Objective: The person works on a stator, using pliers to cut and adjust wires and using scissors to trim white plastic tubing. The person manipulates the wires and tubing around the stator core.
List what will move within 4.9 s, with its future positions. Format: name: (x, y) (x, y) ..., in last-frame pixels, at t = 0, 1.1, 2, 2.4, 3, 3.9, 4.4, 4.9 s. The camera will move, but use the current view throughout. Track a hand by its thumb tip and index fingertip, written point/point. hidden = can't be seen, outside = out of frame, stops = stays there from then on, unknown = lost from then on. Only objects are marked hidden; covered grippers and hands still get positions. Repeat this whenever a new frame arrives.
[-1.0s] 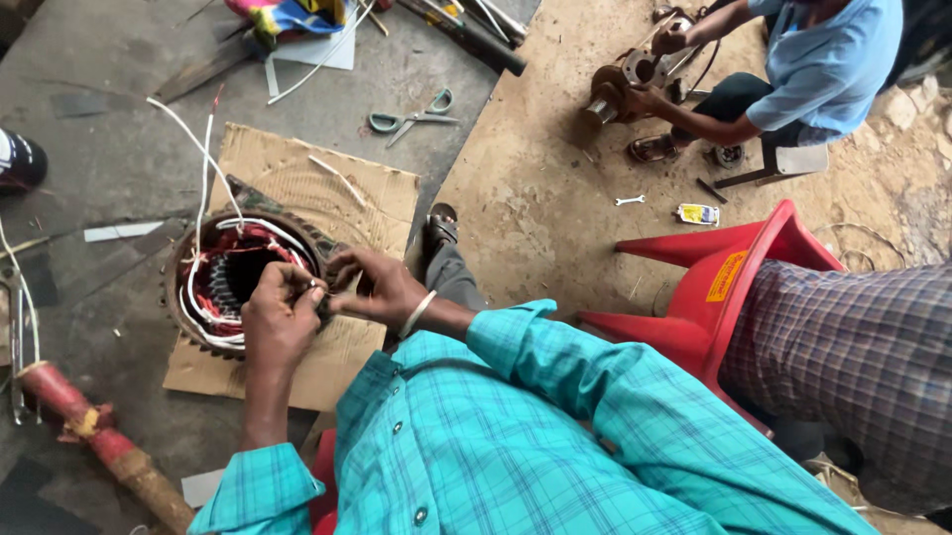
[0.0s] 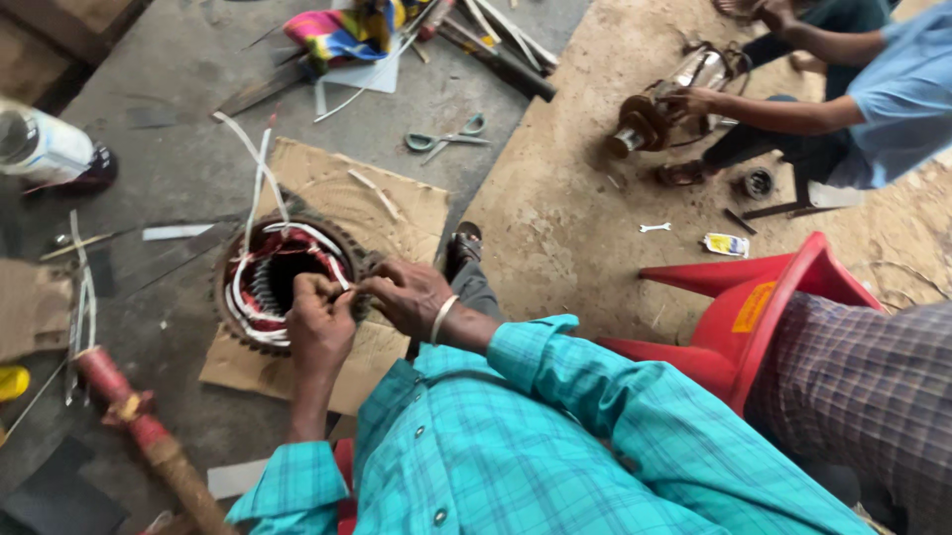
white-sleeved stator lead wire: (347, 288) (352, 300) (353, 299) (360, 296) (367, 289) stops
left hand: (350, 291)/(330, 289) (354, 300)/(334, 305) (350, 293)/(341, 307) (356, 297)/(347, 306) (356, 294)/(349, 301) (361, 297)/(354, 304) (363, 297)/(357, 308) (370, 294)/(363, 294)
right hand: (375, 303)/(369, 290) (381, 302)/(374, 294) (367, 302)/(376, 297) (376, 306)/(379, 301) (381, 291)/(385, 289) (389, 311)/(387, 295) (393, 316)/(389, 292) (395, 304)/(392, 285)

